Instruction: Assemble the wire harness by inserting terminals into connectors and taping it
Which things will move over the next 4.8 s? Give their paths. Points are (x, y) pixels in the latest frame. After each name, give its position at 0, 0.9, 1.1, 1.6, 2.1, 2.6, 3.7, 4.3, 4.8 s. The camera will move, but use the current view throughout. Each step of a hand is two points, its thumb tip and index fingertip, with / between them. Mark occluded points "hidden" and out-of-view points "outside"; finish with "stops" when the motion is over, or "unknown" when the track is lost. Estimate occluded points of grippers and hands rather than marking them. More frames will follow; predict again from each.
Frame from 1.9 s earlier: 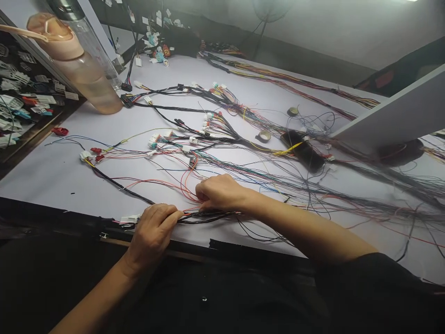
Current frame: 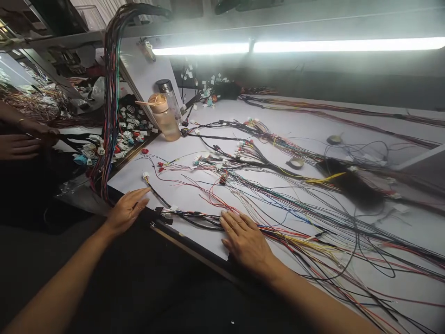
black-taped harness with red and yellow wires: (210, 221) (210, 221) (213, 220) (208, 220) (208, 217) (213, 218) (234, 223) stops
branched black harness with yellow band: (263, 164) (263, 164) (263, 164) (263, 164) (263, 164) (263, 164) (264, 158) (268, 146) (266, 156)
left hand: (149, 203)/(152, 189) (164, 201)/(166, 192) (193, 219)/(201, 208) (180, 218)/(189, 209) (166, 215)/(171, 203) (213, 197)/(220, 187) (252, 181)/(251, 167) (251, 181)/(249, 169) (251, 181)/(248, 169)
right hand: (223, 237)/(219, 219) (223, 238)/(218, 219) (223, 237)/(218, 219) (221, 239)/(217, 218) (221, 238)/(218, 216) (228, 228)/(223, 216) (252, 159)/(256, 157) (256, 143)/(259, 146) (255, 158)/(251, 155)

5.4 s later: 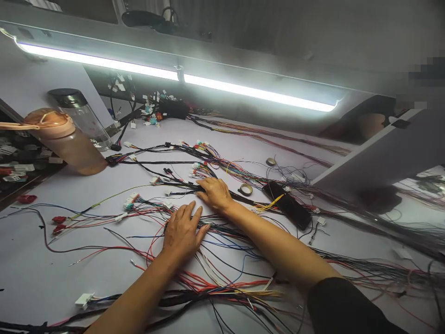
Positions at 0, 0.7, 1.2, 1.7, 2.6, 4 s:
branched black harness with yellow band: (214, 189) (214, 183) (215, 187) (215, 190) (223, 193) (223, 193)
left hand: (206, 224)/(202, 208) (206, 225)/(202, 209) (206, 225)/(200, 205) (199, 216)/(190, 199) (203, 229)/(206, 216) (183, 208)/(183, 198)
right hand: (199, 192)/(197, 183) (201, 179)/(203, 182) (200, 182)/(200, 185) (200, 184)/(201, 188) (205, 212)/(202, 208) (209, 220)/(206, 219)

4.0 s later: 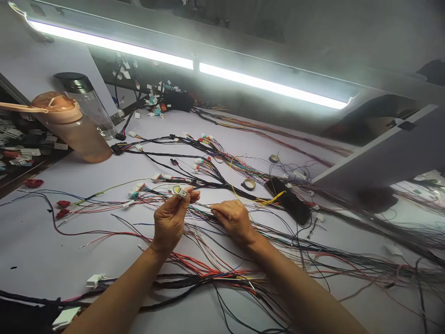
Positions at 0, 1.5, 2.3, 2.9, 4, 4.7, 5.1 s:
branched black harness with yellow band: (226, 186) (226, 186) (220, 185) (217, 186) (217, 186) (217, 187) (220, 180)
small white connector: (179, 191) (163, 183) (216, 232) (212, 222) (195, 201) stops
left hand: (190, 197)/(190, 188) (170, 182)/(165, 179) (222, 245)/(221, 230) (216, 230)/(215, 221) (203, 203)/(196, 199) (204, 204)/(197, 200) (205, 206)/(198, 202)
right hand: (213, 211)/(210, 210) (222, 210)/(220, 212) (207, 191)/(204, 187) (203, 183)/(203, 183) (203, 182)/(203, 182) (201, 182)/(204, 185) (206, 169)/(209, 179)

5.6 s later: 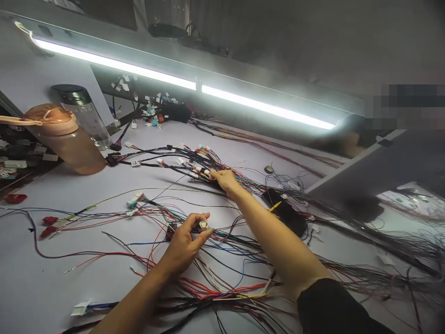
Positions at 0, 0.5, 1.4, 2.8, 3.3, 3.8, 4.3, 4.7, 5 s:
branched black harness with yellow band: (222, 180) (222, 187) (217, 194) (215, 199) (226, 194) (223, 195) (228, 191) (226, 196) (229, 194)
small white connector: (203, 225) (204, 225) (205, 225) (205, 228) (205, 226) (205, 226) (205, 225) (187, 208) (189, 208)
left hand: (211, 230)/(207, 225) (212, 230)/(207, 225) (211, 231)/(207, 226) (211, 233)/(209, 226) (212, 231)/(207, 226) (213, 232)/(207, 227) (212, 231)/(206, 224) (197, 210)/(189, 205) (197, 210)/(188, 206)
right hand: (210, 169)/(210, 180) (209, 177)/(209, 184) (205, 199)/(200, 189) (205, 206)/(194, 200) (217, 194)/(212, 191) (213, 195)/(211, 195) (216, 187)/(218, 192) (215, 193)/(216, 198) (219, 186)/(214, 191)

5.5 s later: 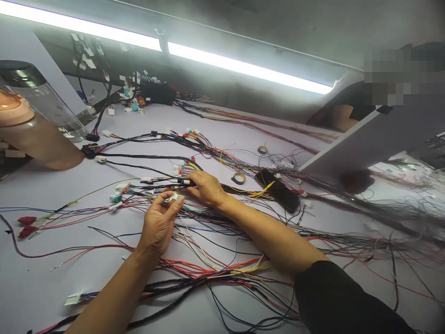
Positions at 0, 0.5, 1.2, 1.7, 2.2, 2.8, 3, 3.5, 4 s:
branched black harness with yellow band: (207, 186) (206, 185) (202, 182) (203, 181) (202, 184) (193, 182) stops
small white connector: (175, 197) (173, 197) (149, 192) (132, 186) (123, 187) (129, 193) (147, 198) (139, 198) (125, 194)
left hand: (184, 199)/(175, 195) (181, 198)/(173, 195) (160, 192)/(149, 189) (145, 187)/(132, 184) (132, 189)/(122, 182) (137, 201)/(128, 190) (153, 206)/(149, 194) (147, 204)/(139, 193) (136, 196)/(126, 190)
right hand: (187, 190)/(185, 182) (187, 179)/(192, 181) (187, 181)/(190, 181) (188, 178)/(189, 177) (187, 183)/(188, 181) (167, 186)/(173, 182) (166, 185)/(171, 184) (163, 187)/(170, 189) (174, 185)/(186, 195)

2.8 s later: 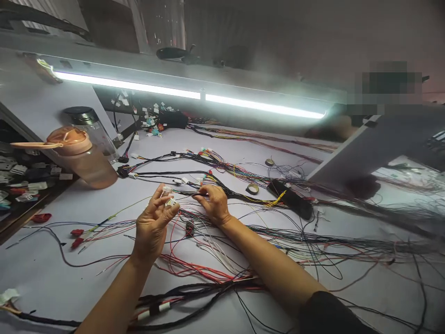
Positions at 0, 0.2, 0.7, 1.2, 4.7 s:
branched black harness with yellow band: (214, 193) (213, 193) (213, 197) (217, 194) (232, 196)
small white connector: (170, 202) (181, 208) (176, 207) (165, 204) hidden
left hand: (178, 209)/(169, 200) (187, 214)/(182, 204) (182, 212)/(176, 203) (173, 205)/(165, 201) (228, 329)/(238, 307)
right hand: (193, 197)/(197, 194) (192, 196)/(196, 196) (191, 198)/(195, 200) (204, 195)/(211, 205) (444, 327)/outside

